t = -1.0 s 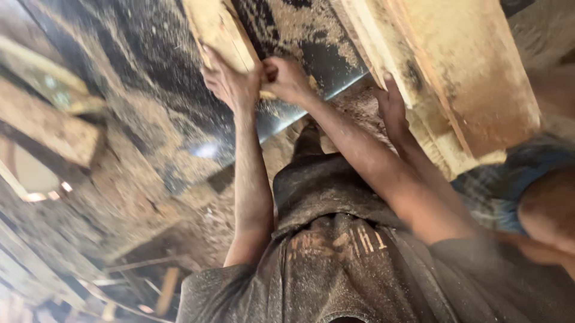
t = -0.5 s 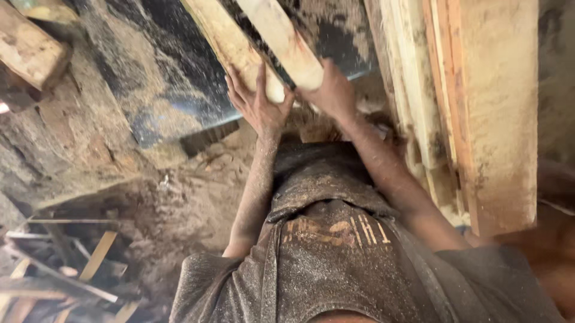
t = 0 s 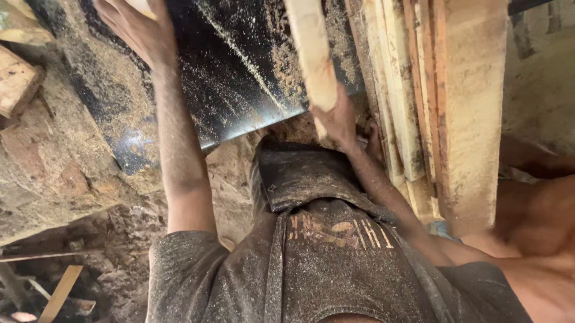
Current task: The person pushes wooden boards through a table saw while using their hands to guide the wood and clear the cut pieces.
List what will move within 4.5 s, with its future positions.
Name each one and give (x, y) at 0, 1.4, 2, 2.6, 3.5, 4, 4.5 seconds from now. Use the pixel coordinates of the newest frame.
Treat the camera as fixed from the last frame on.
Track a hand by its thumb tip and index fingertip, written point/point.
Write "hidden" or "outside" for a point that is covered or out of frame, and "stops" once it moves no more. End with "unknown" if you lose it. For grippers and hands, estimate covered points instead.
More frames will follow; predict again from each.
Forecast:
pale wooden board: (312, 49) (340, 65) (340, 65) (340, 65) hidden hidden hidden
wide pale wooden plank: hidden hidden (229, 136) (128, 49) hidden hidden hidden
wide pale plank with reddish end: hidden hidden (303, 113) (394, 104) (442, 36) (454, 85) (454, 85)
left hand: outside (266, 35)/(236, 16) (245, 166)/(225, 149) (232, 113)/(214, 99) (254, 99)/(235, 88) outside outside
right hand: (310, 107)/(328, 81) (241, 76)/(257, 66) (326, 163)/(353, 133) (373, 151)/(397, 115) (422, 57)/(440, 37) (324, 7)/outside (329, 16)/(326, 7)

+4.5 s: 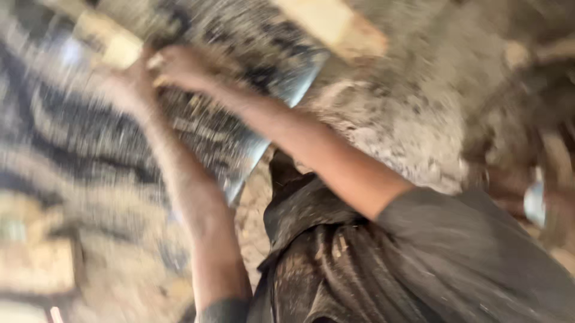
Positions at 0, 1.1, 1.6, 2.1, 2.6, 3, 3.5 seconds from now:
pale board with yellow edge: (110, 38) (74, 153) (108, 138) hidden hidden hidden hidden
cream-coloured wooden board: hidden (227, 79) outside stops
thin wooden slat with pale edge: hidden hidden hidden hidden (182, 161) (175, 176) (59, 164)
dark brown wooden slat: hidden (118, 98) (118, 98) (141, 112) (168, 163) (180, 134) (110, 160)
left hand: (149, 49)/(93, 67) (90, 154)/(54, 177) (180, 129)/(159, 130) (171, 130)/(153, 128) (251, 168)/(245, 157) (205, 190)/(225, 176) (227, 137)/(225, 125)
right hand: (161, 75)/(156, 69) (260, 128)/(258, 82) (175, 82)/(167, 47) (148, 82)/(142, 51) (224, 153)/(227, 120) (245, 127)/(250, 107) (248, 132)/(248, 118)

